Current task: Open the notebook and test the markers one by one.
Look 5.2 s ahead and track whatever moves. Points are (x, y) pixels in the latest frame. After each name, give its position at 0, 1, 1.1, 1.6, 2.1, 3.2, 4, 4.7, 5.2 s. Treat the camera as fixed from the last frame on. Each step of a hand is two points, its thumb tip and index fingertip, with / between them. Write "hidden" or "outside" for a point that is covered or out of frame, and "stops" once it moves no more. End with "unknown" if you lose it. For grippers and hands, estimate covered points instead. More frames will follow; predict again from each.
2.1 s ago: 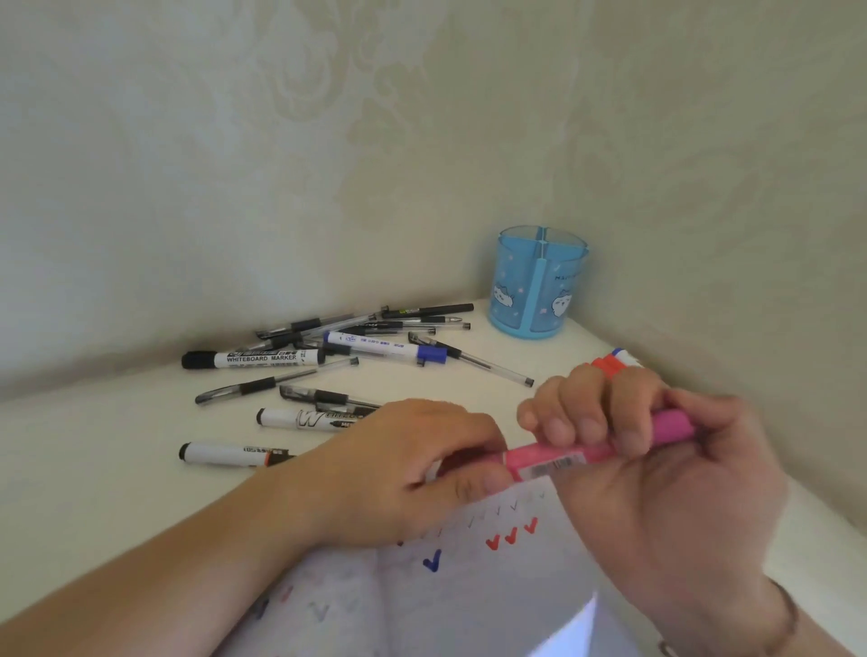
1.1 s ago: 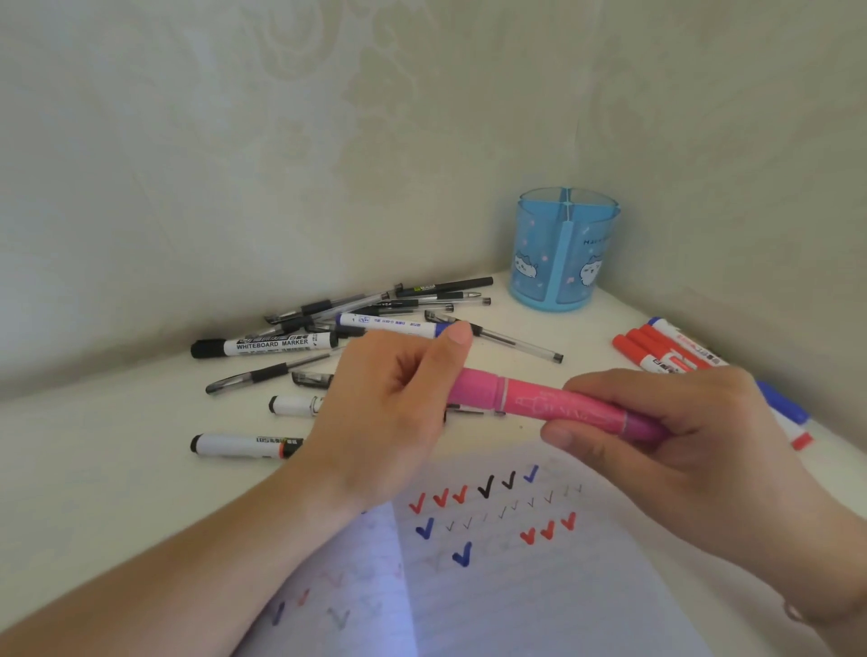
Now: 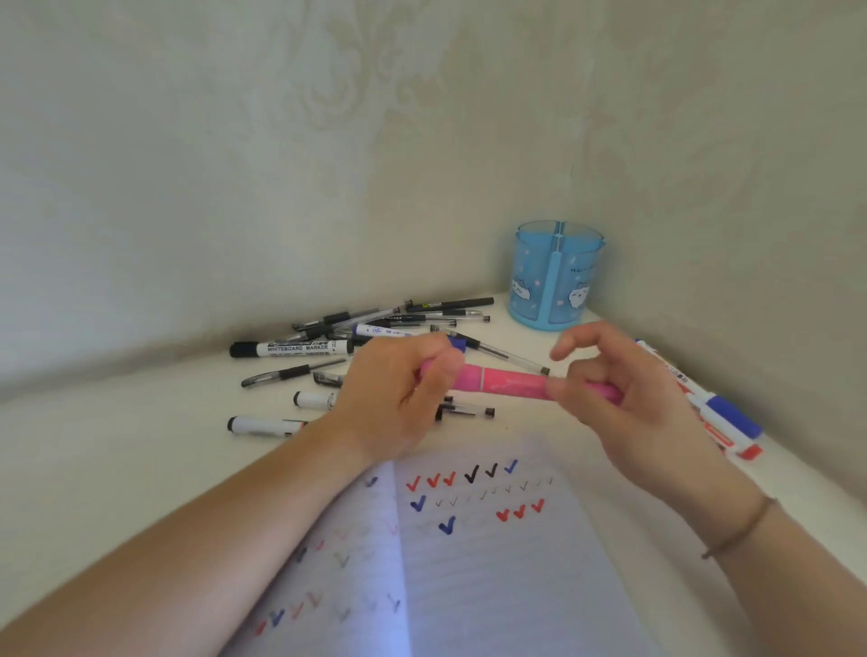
pink marker: (518, 383) outside hidden hidden hidden hidden hidden hidden hidden
white-capped whiteboard marker: (325, 401) (325, 401) (325, 401) (325, 401) (325, 401) (502, 392) (583, 441) (596, 424) (587, 452)
lined notebook with check marks: (404, 562) (404, 562) (404, 562) (404, 562) (460, 549) (468, 556) stops
left hand: (460, 336)/(441, 389) outside outside outside outside (462, 396)/(437, 414) (446, 479)/(449, 446) (451, 539)/(447, 468) (454, 474)/(450, 445)
right hand: (535, 370)/(551, 368) outside outside unknown

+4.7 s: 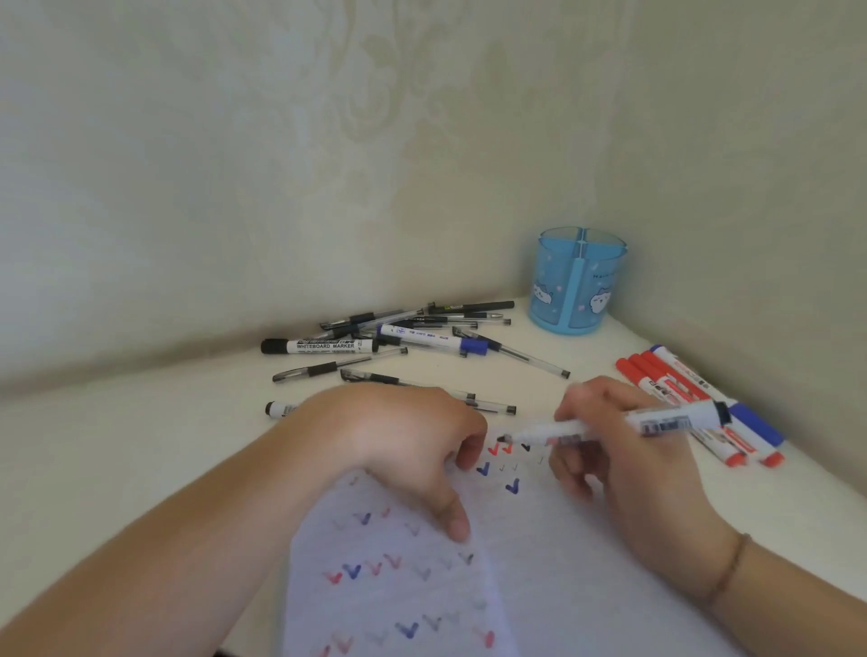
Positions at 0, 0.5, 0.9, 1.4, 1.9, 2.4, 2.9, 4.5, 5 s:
white-capped whiteboard marker: (616, 427) (587, 447) (587, 448) (619, 420) (614, 407) (593, 418) (660, 314) (655, 417) (655, 417)
left hand: (475, 531)/(471, 465) (478, 470)/(473, 442) (477, 474)/(477, 448) (483, 410)/(512, 386) (509, 406)/(507, 364) (511, 405)/(518, 390) (494, 386)/(504, 350) unknown
right hand: (556, 388)/(563, 435) (511, 448)/(557, 470) (517, 459)/(563, 471) (568, 408)/(575, 417) (593, 402)/(574, 410) (563, 396)/(557, 426) (768, 301)/(627, 293) unknown

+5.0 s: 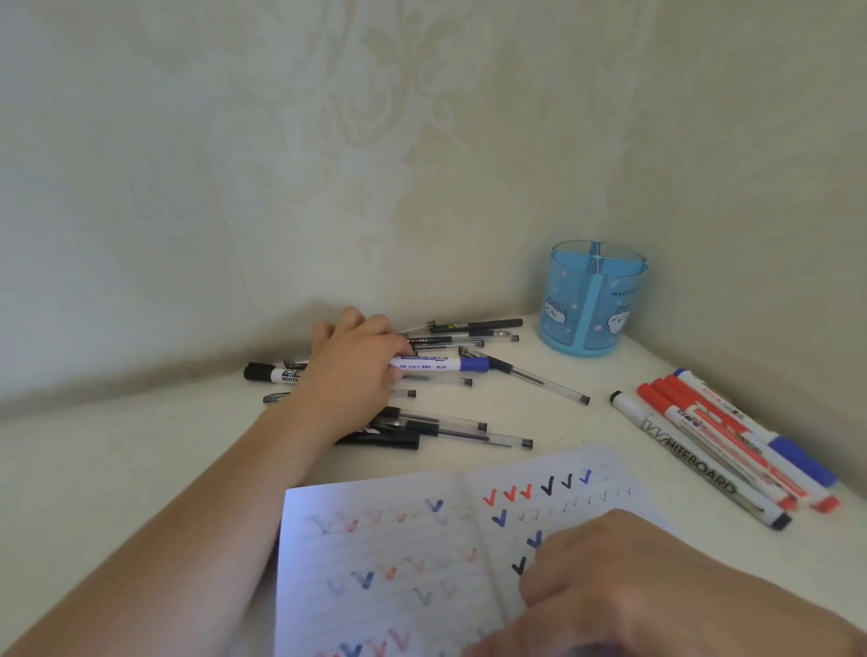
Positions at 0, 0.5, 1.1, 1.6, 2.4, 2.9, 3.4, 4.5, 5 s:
blue-capped whiteboard marker: hidden (551, 326) (609, 488) (571, 391) (622, 479) (638, 525) (720, 528) (640, 489) (657, 455)

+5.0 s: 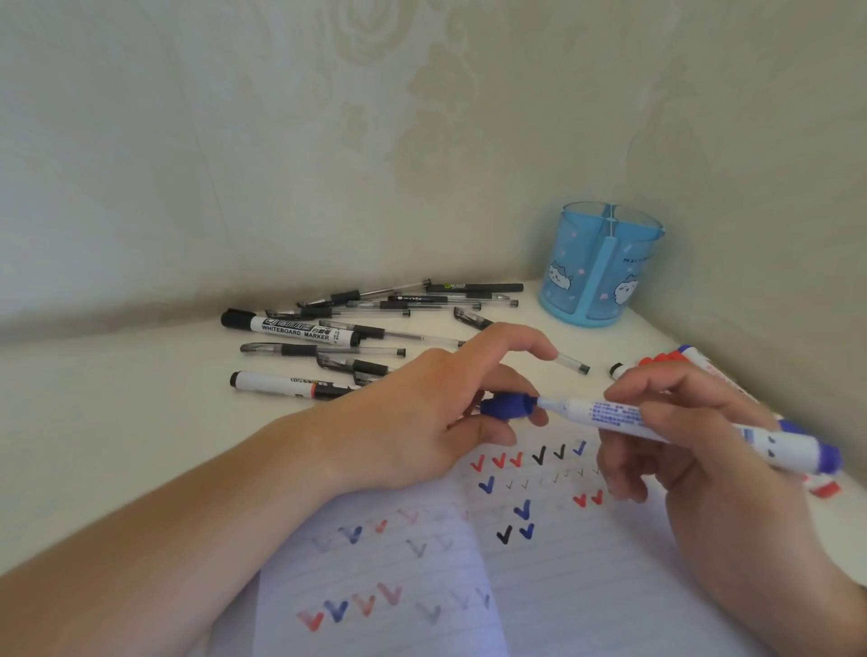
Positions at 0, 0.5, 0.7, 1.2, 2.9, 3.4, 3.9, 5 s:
blue-capped whiteboard marker: (671, 427) (647, 426) (650, 440) (651, 452) (616, 385) stops
black-capped whiteboard marker: (290, 328) (290, 328) (290, 328) (290, 328) (547, 477) (625, 512) (718, 475) (662, 466)
left hand: (514, 427)/(556, 355) (538, 391)/(526, 399) (537, 395)/(523, 419) (544, 393)/(547, 385) (567, 477)/(575, 436) (576, 490)/(562, 487) (478, 389)/(523, 386) (515, 439)/(527, 416)
right hand: (645, 421)/(615, 422) (645, 416)/(594, 412) (634, 413)/(597, 422) (613, 457)/(580, 435) (591, 592)/(572, 484) unknown

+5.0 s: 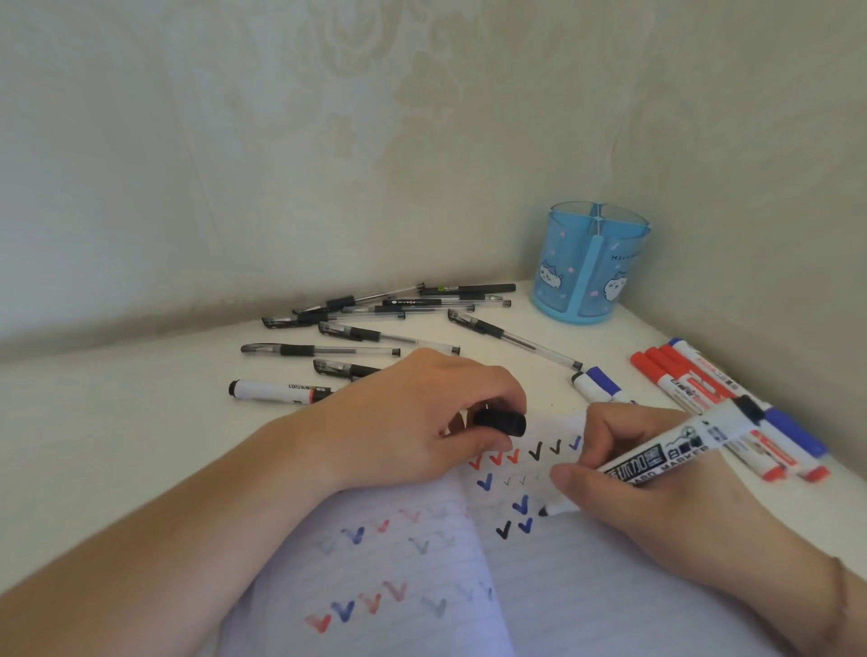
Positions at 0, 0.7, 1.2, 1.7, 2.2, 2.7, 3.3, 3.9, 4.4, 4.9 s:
black-capped whiteboard marker: (654, 458) (684, 437) (632, 433) (674, 404) (692, 356) (649, 392) (629, 364) stops
black and white marker with red band: (309, 396) (309, 396) (309, 396) (309, 396) (325, 394) (377, 294) (501, 313) (532, 410) (594, 348) (675, 445)
left hand: (512, 437)/(522, 414) (516, 438)/(525, 413) (530, 426)/(538, 409) (550, 437)/(552, 371) (353, 424)/(355, 382) (393, 284)/(388, 282) (493, 302)/(507, 286) (545, 422)/(532, 422) (553, 431)/(568, 358) (572, 443)/(569, 411)
right hand: (539, 472)/(606, 499) (553, 440)/(591, 453) (580, 425)/(577, 419) (615, 389)/(597, 374) (697, 399)/(682, 397) (642, 388)/(637, 380) (700, 352)/(653, 358) (612, 421)/(593, 400) (554, 453)/(577, 438) (567, 454)/(603, 445)

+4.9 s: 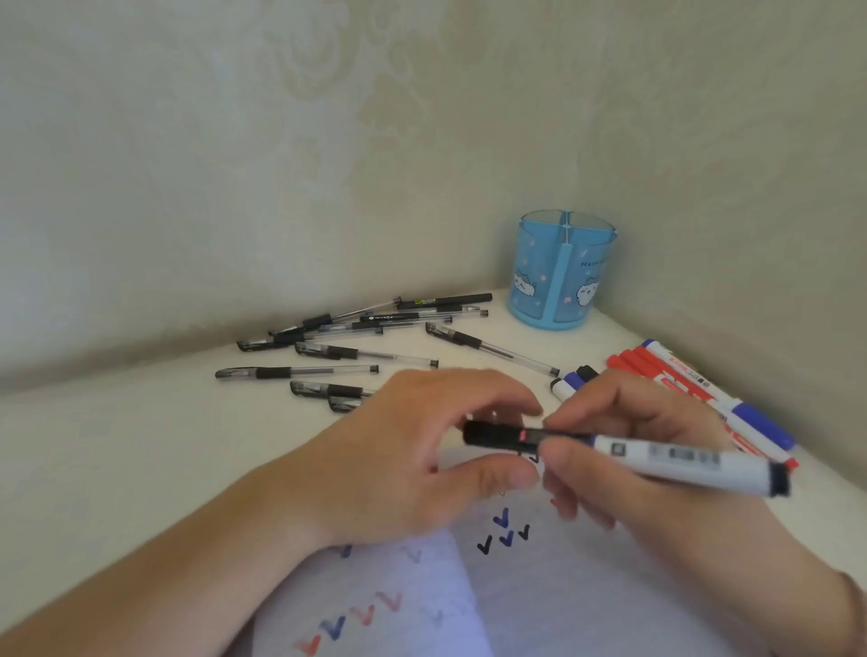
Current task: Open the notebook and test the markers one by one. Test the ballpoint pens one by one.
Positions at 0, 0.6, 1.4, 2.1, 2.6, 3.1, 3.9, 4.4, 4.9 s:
black and white marker with red band: (623, 455) (654, 488) (622, 451) (658, 424) (619, 436) (593, 451) hidden hidden hidden
left hand: (541, 453)/(538, 420) (540, 505)/(522, 471) (497, 488)/(520, 442) (512, 433)/(512, 407) (513, 418)/(530, 386) (506, 450)/(546, 391) outside unknown
right hand: (533, 465)/(568, 454) (587, 472)/(575, 472) (551, 463)/(610, 488) (629, 430)/(600, 416) (566, 458)/(573, 458) (442, 467)/(472, 459) outside unknown

